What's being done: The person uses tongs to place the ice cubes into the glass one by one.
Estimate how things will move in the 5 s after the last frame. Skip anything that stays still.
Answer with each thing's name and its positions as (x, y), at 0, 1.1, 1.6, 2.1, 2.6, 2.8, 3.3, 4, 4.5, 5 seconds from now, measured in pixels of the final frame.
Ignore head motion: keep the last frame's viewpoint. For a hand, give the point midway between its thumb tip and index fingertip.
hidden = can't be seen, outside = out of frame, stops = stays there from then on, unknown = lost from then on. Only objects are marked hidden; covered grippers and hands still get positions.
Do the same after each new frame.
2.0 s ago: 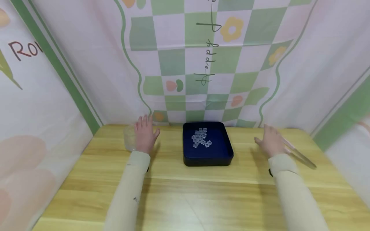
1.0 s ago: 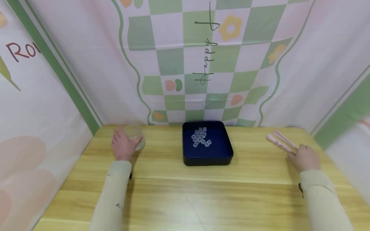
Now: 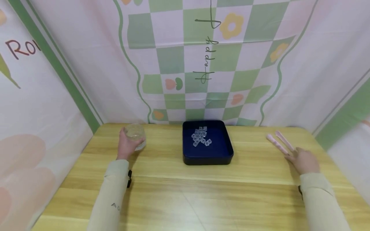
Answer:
clear drinking glass: (136, 137) (138, 137) (142, 138) (145, 141) (152, 143) (154, 143) (158, 144) (162, 144) stops
pink-tipped tongs: (288, 148) (282, 145) (269, 136) (250, 133) (237, 137) (233, 140) (228, 142) (224, 144) stops
left hand: (141, 133) (144, 134) (149, 135) (153, 137) (160, 139) (162, 139) (166, 140) (171, 140) stops
right hand: (297, 154) (294, 148) (280, 138) (261, 135) (248, 140) (245, 143) (240, 146) (237, 148) stops

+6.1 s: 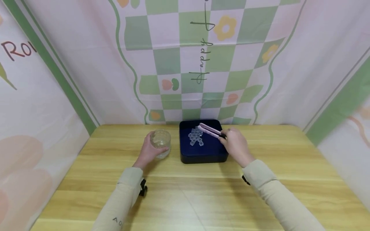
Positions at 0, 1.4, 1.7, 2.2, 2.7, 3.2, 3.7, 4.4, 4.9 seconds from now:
pink-tipped tongs: (215, 133) (184, 141) (184, 141) (185, 141) (191, 136) (206, 137) (213, 144) (214, 145) (215, 142)
clear ice cube: (200, 126) (168, 137) hidden hidden hidden hidden hidden hidden hidden
right hand: (228, 136) (196, 144) (196, 144) (197, 145) (204, 139) (220, 140) (227, 148) (227, 149) (228, 146)

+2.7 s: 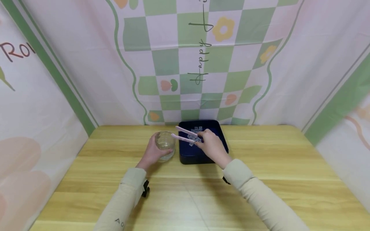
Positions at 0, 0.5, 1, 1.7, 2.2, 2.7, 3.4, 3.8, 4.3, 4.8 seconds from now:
pink-tipped tongs: (190, 137) (205, 138) (212, 144) (213, 145) (214, 143) (214, 136) (190, 136) (183, 143) (180, 143) (184, 138)
clear ice cube: (200, 144) (200, 144) (200, 144) (200, 142) (201, 138) (200, 130) (175, 129) (168, 138) hidden hidden
right hand: (203, 140) (219, 141) (226, 148) (226, 150) (227, 146) (227, 139) (204, 139) (196, 146) (194, 146) (197, 141)

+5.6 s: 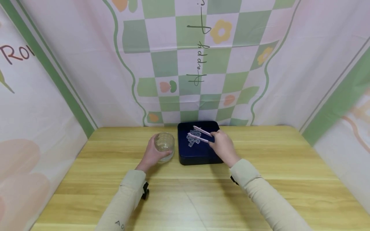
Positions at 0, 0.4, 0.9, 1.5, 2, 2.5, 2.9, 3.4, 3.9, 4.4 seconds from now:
pink-tipped tongs: (204, 137) (208, 141) (208, 143) (208, 144) (208, 144) (208, 144) (209, 144) (211, 140) (206, 135) (191, 137)
clear ice cube: (198, 142) (198, 142) (198, 142) (197, 140) (197, 140) (197, 140) (197, 140) (197, 136) (191, 129) (176, 131)
right hand: (218, 139) (221, 144) (222, 147) (222, 147) (222, 147) (223, 148) (223, 148) (224, 142) (219, 138) (204, 140)

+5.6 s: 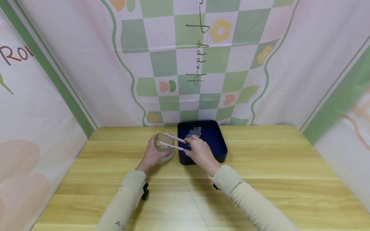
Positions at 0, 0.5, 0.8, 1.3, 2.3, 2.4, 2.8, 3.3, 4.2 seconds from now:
pink-tipped tongs: (177, 143) (178, 143) (179, 142) (194, 134) (200, 146) (200, 146) (200, 146) (201, 146) (202, 141)
clear ice cube: (190, 144) (190, 144) (190, 144) (190, 144) (190, 144) (190, 144) (190, 144) (189, 143) (188, 137)
right hand: (191, 146) (192, 146) (193, 145) (208, 137) (213, 147) (213, 147) (213, 147) (215, 147) (216, 143)

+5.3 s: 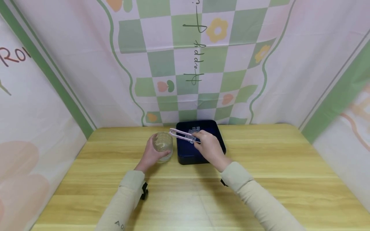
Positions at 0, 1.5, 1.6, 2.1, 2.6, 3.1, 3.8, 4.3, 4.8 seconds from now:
pink-tipped tongs: (187, 136) (179, 141) (180, 139) (194, 135) (200, 141) (200, 143) (202, 144) (201, 144) (202, 141)
right hand: (200, 139) (192, 142) (194, 141) (208, 138) (214, 143) (214, 145) (215, 146) (215, 146) (215, 143)

